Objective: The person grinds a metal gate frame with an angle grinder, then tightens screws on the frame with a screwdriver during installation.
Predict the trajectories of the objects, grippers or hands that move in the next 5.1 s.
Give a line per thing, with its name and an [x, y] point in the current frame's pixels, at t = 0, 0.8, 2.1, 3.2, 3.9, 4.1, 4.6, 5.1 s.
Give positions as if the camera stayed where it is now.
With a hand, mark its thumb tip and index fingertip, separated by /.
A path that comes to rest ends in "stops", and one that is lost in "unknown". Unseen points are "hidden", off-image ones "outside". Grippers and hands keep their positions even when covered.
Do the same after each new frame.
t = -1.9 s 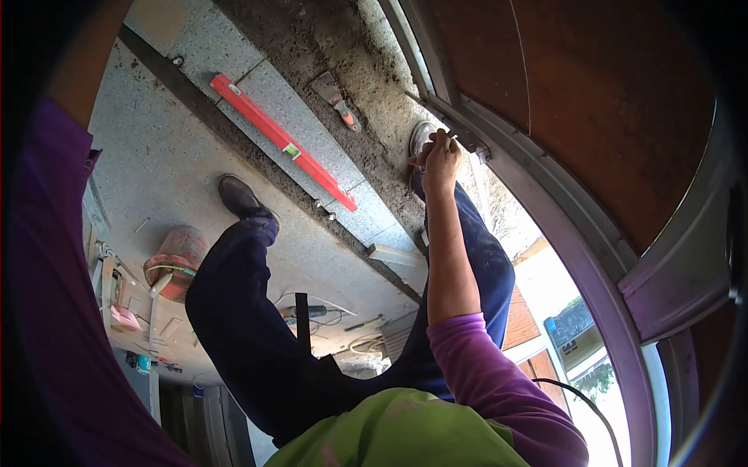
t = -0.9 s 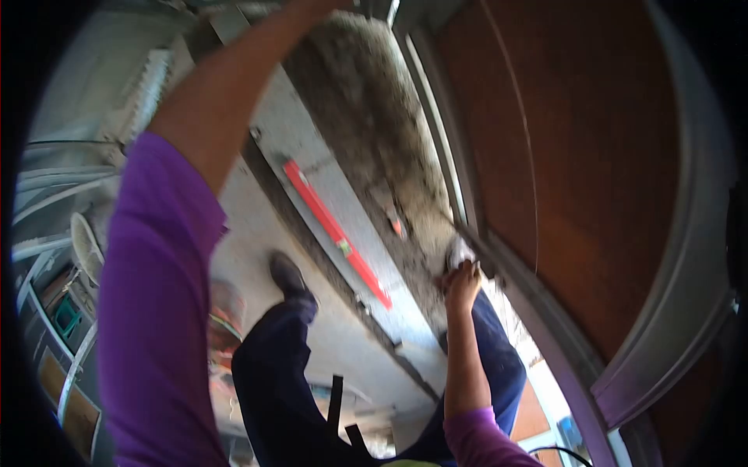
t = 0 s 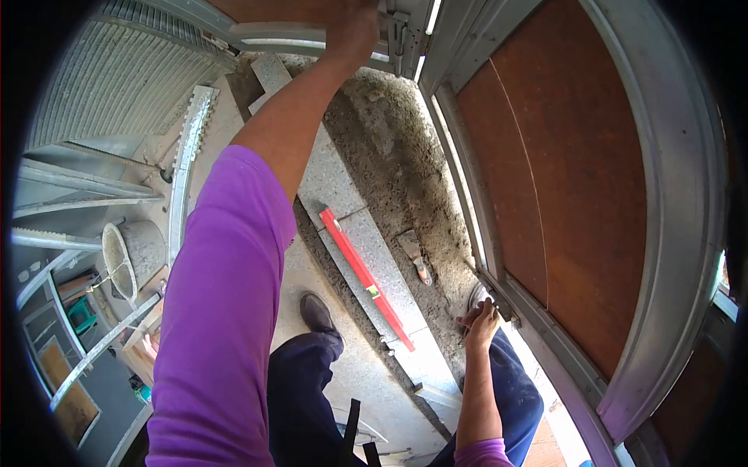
grey metal folding gate with brown panels: [649, 257] [649, 257] [649, 257] [649, 257] [700, 334] [670, 351] [637, 353] [629, 354]
left hand: [369, 11]/[370, 4] [450, 350]/[445, 341] [487, 318]/[478, 307] [285, 404]/[280, 384] [458, 397]/[448, 385] [472, 362]/[456, 338] [488, 311]/[481, 301] [489, 308]/[484, 308]
right hand: [491, 299]/[479, 308] [509, 344]/[510, 337] [556, 396]/[557, 391] [575, 438]/[583, 419] [547, 436]/[578, 402] [551, 427]/[573, 395] [556, 404]/[568, 384] [555, 383]/[567, 373]

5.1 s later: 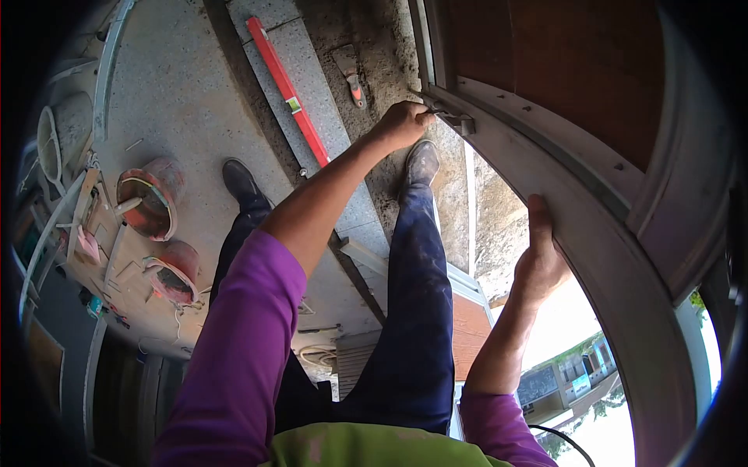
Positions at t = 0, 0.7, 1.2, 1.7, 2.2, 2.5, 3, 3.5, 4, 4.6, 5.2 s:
grey metal folding gate with brown panels: [643, 187] [638, 206] [639, 202] [630, 202] [635, 200] [635, 203] [630, 200] [640, 202] [640, 189] [632, 188] [623, 202]
metal gate drop bolt: [446, 116] [449, 117] [444, 115] [449, 116] [444, 114] [448, 117] [449, 120] [447, 117] [451, 122] [437, 127] [428, 132]
left hand: [433, 118]/[426, 120] [436, 119]/[433, 120] [430, 114]/[424, 118] [436, 127]/[433, 126] [425, 108]/[423, 113] [428, 110]/[420, 111] [439, 130]/[433, 126] [434, 117]/[427, 119] [433, 116]/[433, 116] [420, 125]/[420, 123] [410, 130]/[409, 128]
right hand: [534, 197]/[549, 192] [535, 191]/[545, 189] [533, 194]/[545, 189] [533, 195]/[547, 190] [532, 202]/[547, 194] [532, 208]/[552, 197] [533, 197]/[543, 194] [533, 204]/[544, 196] [534, 208]/[544, 202] [514, 218]/[527, 218] [492, 230]/[522, 218]

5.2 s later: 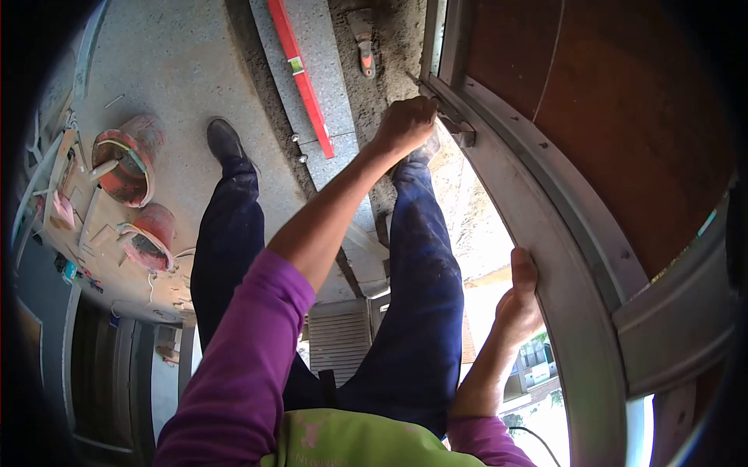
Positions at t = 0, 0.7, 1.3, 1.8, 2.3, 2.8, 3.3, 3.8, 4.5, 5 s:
grey metal folding gate with brown panels: [631, 239] [636, 244] [624, 236] [598, 193] [608, 190] [609, 202] [636, 244] [634, 251] [630, 239] [621, 246]
metal gate drop bolt: [446, 119] [447, 117] [448, 118] [435, 112] [440, 112] [436, 108] [450, 123] [443, 117] stops
left hand: [426, 112]/[426, 111] [428, 107]/[432, 102] [435, 98]/[424, 123] [427, 120]/[430, 124] [427, 113]/[428, 123] [431, 86]/[415, 108] [430, 117]/[432, 119] [428, 109]/[425, 108] [431, 111]/[429, 113] [436, 102]/[419, 128]
right hand: [515, 249]/[541, 239] [520, 248]/[532, 241] [529, 255]/[537, 250] [523, 236]/[543, 212] [522, 235]/[536, 211] [514, 240]/[530, 215] [512, 254]/[524, 237] [492, 151]/[503, 140] [464, 123]/[475, 114] [466, 130]/[476, 120]

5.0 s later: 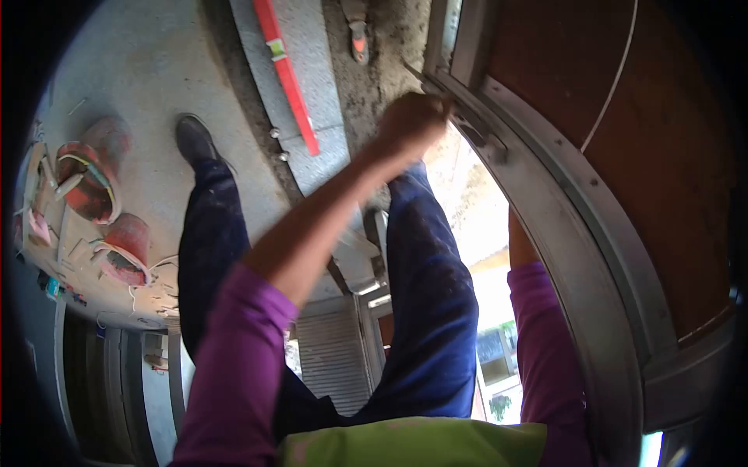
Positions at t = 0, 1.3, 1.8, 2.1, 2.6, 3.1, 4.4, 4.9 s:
grey metal folding gate with brown panels: [643, 269] [629, 282] [632, 296] [589, 333] [481, 391] outside hidden hidden
metal gate drop bolt: [460, 117] [463, 130] [462, 137] [423, 138] [376, 170] [362, 191] [287, 222] [287, 222]
left hand: [454, 97]/[431, 126] [453, 141]/[456, 128] [451, 157]/[456, 142] [413, 156]/[416, 142] [373, 182]/[376, 180] [367, 201]/[358, 208] [176, 274]/[183, 254] [118, 338]/[118, 325]
right hand: [484, 130]/[494, 119] [469, 129]/[479, 119] [465, 132]/[477, 121] [438, 133]/[452, 123] [426, 166]/[443, 155] [411, 351]/[427, 335] [329, 388]/[344, 368] [312, 398]/[338, 369]

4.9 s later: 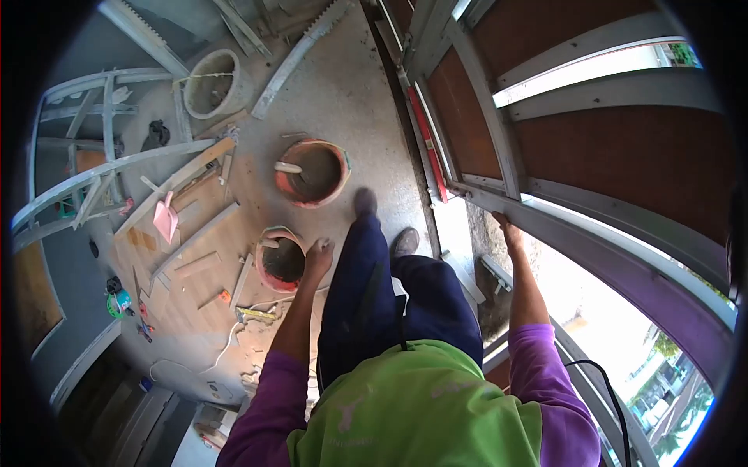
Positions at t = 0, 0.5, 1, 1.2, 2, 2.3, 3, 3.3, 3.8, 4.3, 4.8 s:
grey metal folding gate with brown panels: [567, 123] [610, 99] [615, 160] stops
grey metal folding gate with brown panels: [567, 385] [567, 385] [567, 385] [567, 385] [586, 426] [571, 414] [594, 377] [579, 375] [561, 333] [549, 367] [548, 379]
metal gate drop bolt: hidden hidden hidden [501, 283] [501, 283] [501, 283] [501, 283] [501, 283] [499, 282] [500, 304] [502, 317]
left hand: [331, 242]/[327, 241] [288, 266]/[291, 272] [290, 220]/[289, 220] [322, 200]/[321, 198] [473, 281]/[462, 274] [540, 333]/[539, 319] [574, 367]/[577, 356] [568, 357]/[583, 348] [578, 350]/[594, 335] [563, 377]/[572, 370] [561, 390]/[565, 388]
right hand: [493, 213]/[499, 209] [504, 223]/[515, 218] [476, 288]/[485, 284] [463, 315]/[463, 313] [586, 349]/[577, 358] [582, 350]/[576, 357] [458, 343]/[450, 344] [491, 306]/[486, 307] [492, 289]/[489, 287] [493, 309]/[491, 306] [495, 323]/[494, 320]

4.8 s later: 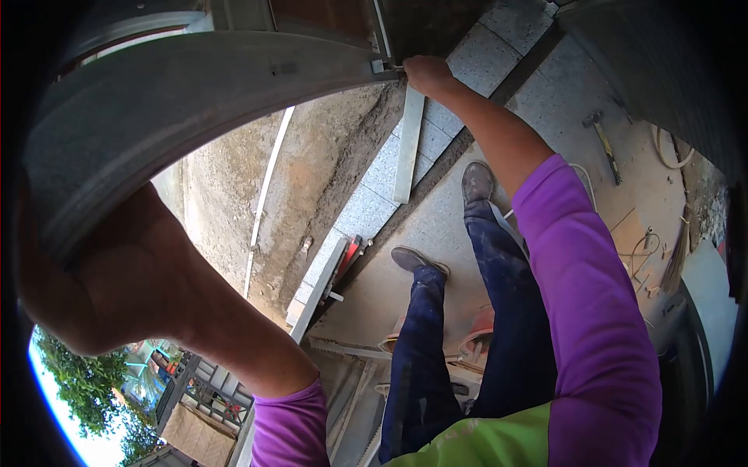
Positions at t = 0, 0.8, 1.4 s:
right hand: [413, 72]/[412, 72] [467, 141]/[464, 120] [526, 229]/[527, 203]

